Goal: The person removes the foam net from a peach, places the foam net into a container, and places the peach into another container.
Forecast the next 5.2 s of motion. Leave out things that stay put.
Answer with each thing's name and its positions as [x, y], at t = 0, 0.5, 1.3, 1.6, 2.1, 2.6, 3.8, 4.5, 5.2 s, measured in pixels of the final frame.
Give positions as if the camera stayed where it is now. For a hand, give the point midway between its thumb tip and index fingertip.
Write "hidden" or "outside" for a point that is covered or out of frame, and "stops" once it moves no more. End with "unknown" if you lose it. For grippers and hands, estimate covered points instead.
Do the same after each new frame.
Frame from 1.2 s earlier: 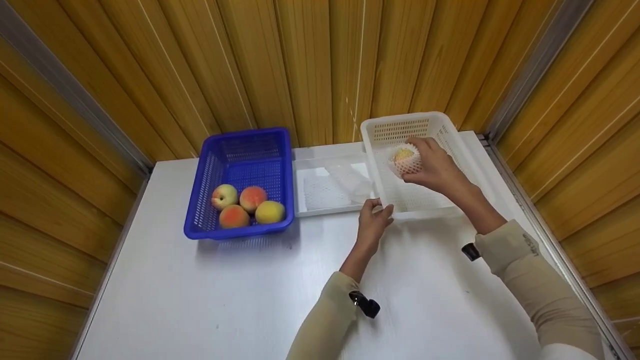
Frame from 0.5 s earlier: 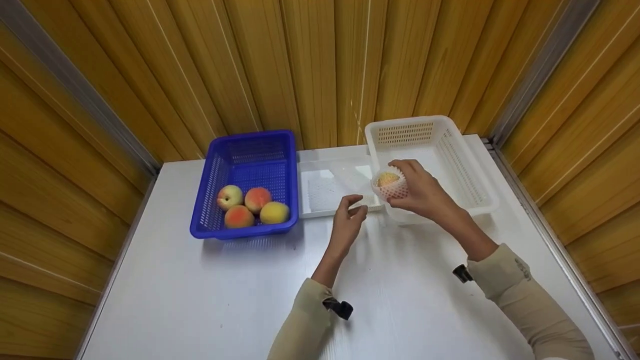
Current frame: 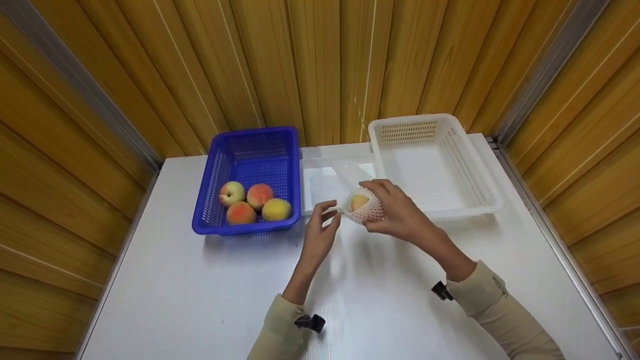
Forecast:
pink and yellow peach: [365, 206] [342, 238] [343, 243] [342, 247] [342, 250] [341, 237] [330, 234] [326, 232] [309, 226]
white foam net sleeve: [367, 208] [343, 240] [341, 244] [340, 247] [340, 251] [339, 238] [332, 234] [333, 232] [339, 224]
left hand: [344, 211] [322, 224] [316, 234] [317, 235] [317, 237] [326, 241] [336, 236] [331, 233] [316, 226]
right hand: [367, 208] [347, 243] [349, 245] [345, 252] [342, 256] [341, 243] [336, 238] [338, 236] [349, 228]

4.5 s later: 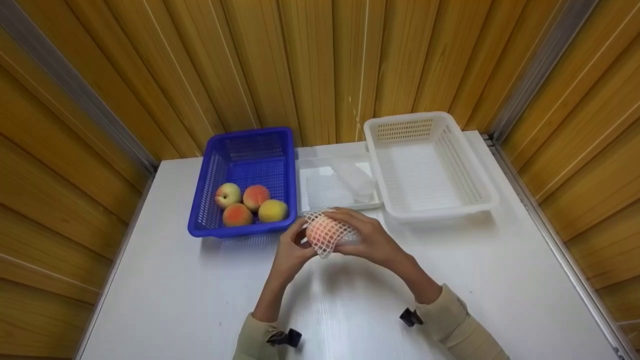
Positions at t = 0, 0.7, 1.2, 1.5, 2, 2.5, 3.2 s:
pink and yellow peach: [322, 232] [305, 227] [278, 213] [268, 207] [248, 192] [243, 182] [241, 177]
white foam net sleeve: [329, 232] [335, 224] [352, 212] [353, 202] [345, 184] [337, 178] [334, 172]
left hand: [327, 234] [312, 227] [283, 214] [272, 206] [255, 189] [250, 179] [247, 173]
right hand: [334, 236] [345, 228] [360, 214] [361, 204] [356, 184] [348, 178] [347, 175]

